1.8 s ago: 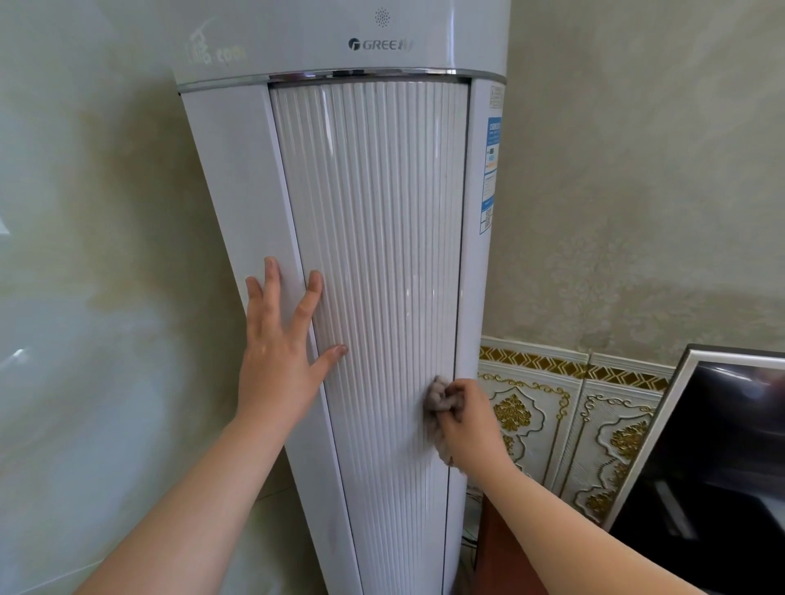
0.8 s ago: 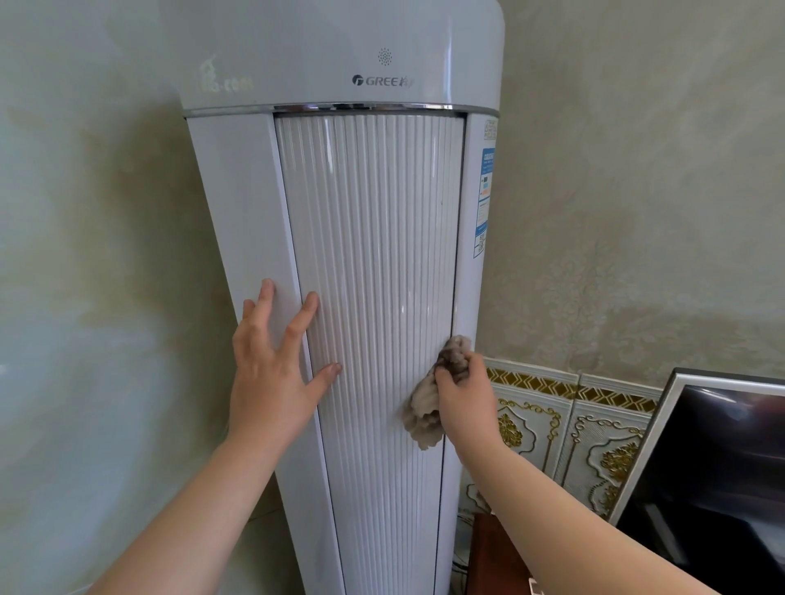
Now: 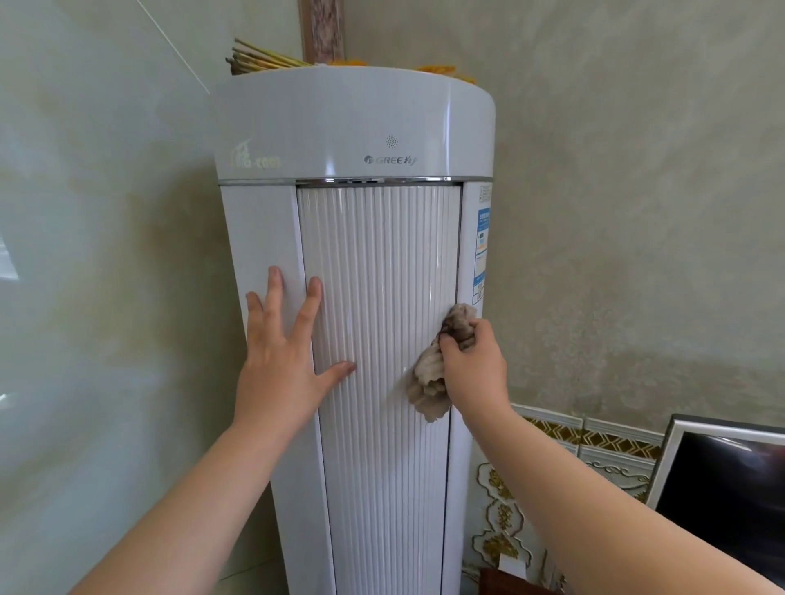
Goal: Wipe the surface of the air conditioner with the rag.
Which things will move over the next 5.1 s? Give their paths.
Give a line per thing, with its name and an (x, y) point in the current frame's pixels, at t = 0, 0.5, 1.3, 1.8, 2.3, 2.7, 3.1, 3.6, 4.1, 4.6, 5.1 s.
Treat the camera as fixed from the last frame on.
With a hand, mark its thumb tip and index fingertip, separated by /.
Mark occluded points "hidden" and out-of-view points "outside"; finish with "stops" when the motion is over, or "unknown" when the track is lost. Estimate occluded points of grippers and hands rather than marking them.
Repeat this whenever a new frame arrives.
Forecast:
gray ribbed rag: (439, 361) (444, 311) (453, 234) (422, 198) (404, 256) (403, 308) (404, 353) (407, 406) (410, 453) (415, 485) (401, 513)
left hand: (354, 362)/(308, 272) (351, 358)/(307, 271) (349, 359)/(310, 276) (349, 360)/(312, 279) (348, 363)/(313, 283) (345, 367)/(314, 286) (346, 372)/(314, 290) (345, 382)/(314, 302) (344, 393)/(314, 315) (345, 397)/(315, 321) (342, 397)/(313, 323)
right hand: (449, 331)/(453, 326) (453, 281)/(456, 276) (453, 210)/(449, 193) (432, 220)/(416, 201) (416, 275)/(402, 268) (413, 324)/(402, 317) (416, 365)/(405, 359) (419, 417)/(407, 413) (420, 466)/(410, 462) (417, 500)/(410, 496) (405, 497)/(408, 493)

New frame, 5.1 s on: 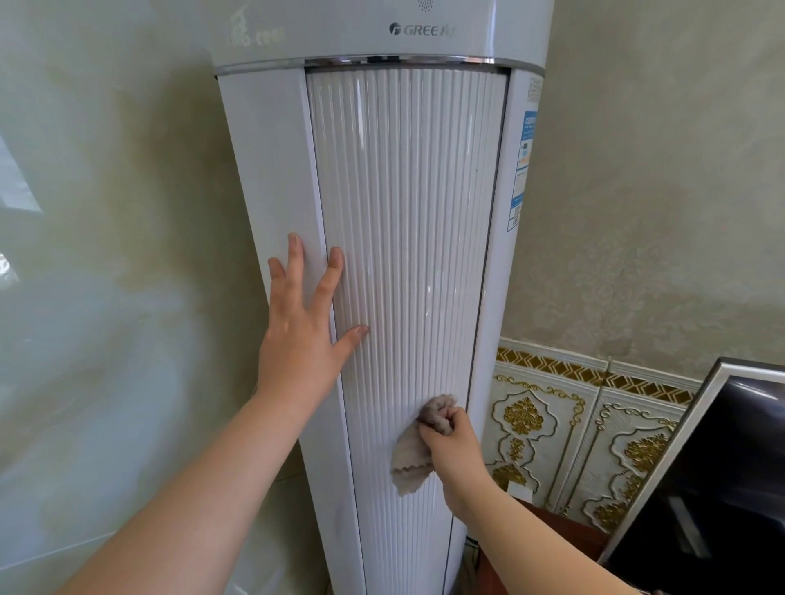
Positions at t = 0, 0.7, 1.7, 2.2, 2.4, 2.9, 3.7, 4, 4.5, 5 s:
gray ribbed rag: (420, 442) (402, 415) (393, 335) (387, 279) (386, 263) (381, 192) (360, 95) (327, 74) (311, 151) (324, 245)
left hand: (362, 326)/(330, 244) (363, 328)/(333, 248) (350, 330)/(328, 253) (343, 270)/(310, 179) (343, 281)/(312, 180) (346, 259)/(299, 163) (356, 259)/(299, 151) (354, 258)/(292, 158) (336, 263)/(278, 178) (336, 283)/(285, 194)
right hand: (424, 427)/(427, 423) (409, 400)/(411, 388) (400, 312)/(409, 304) (395, 250)/(409, 239) (396, 230)/(411, 219) (392, 150)/(412, 137) (359, 106)/(349, 64) (343, 113)/(333, 88) (326, 173)/(326, 176) (340, 274)/(334, 260)

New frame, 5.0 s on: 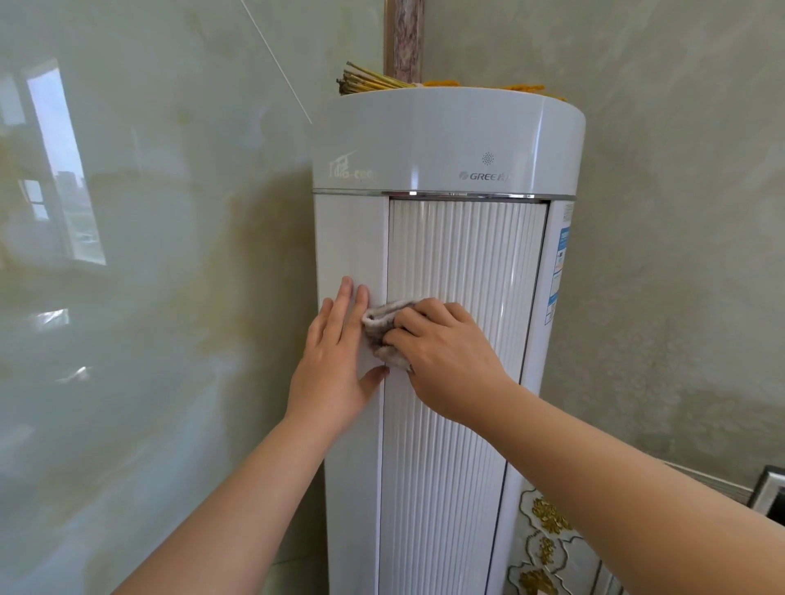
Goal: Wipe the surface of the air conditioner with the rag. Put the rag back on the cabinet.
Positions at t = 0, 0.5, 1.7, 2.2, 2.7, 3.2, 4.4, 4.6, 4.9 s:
gray ribbed rag: (385, 329) (384, 378) (380, 487) (377, 531) (389, 564) (486, 541) hidden hidden hidden
left hand: (389, 361)/(358, 285) (363, 381)/(365, 303) (382, 392)/(362, 326) (379, 401)/(362, 335) (377, 404)/(361, 339) (405, 447)/(389, 400) unknown
right hand: (397, 355)/(392, 342) (397, 404)/(387, 389) (395, 526)/(387, 500) (398, 571)/(385, 536) (415, 572)/(380, 561) (496, 530)/(475, 530) unknown

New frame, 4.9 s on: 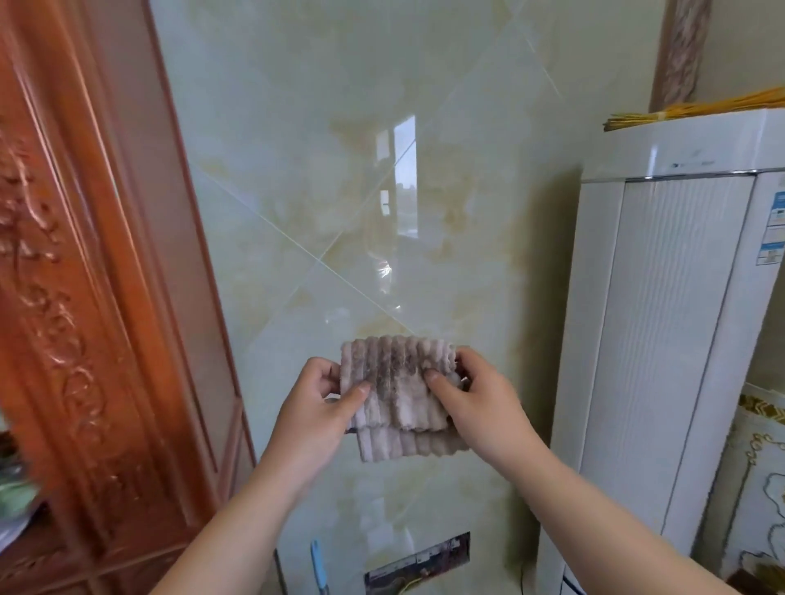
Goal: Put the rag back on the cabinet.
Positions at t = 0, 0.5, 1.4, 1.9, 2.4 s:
gray ribbed rag: (402, 395) (242, 377) outside outside outside
left hand: (367, 381)/(351, 383) (182, 380)/(182, 374) outside outside outside
right hand: (430, 372)/(434, 371) (285, 351)/(274, 340) outside outside outside

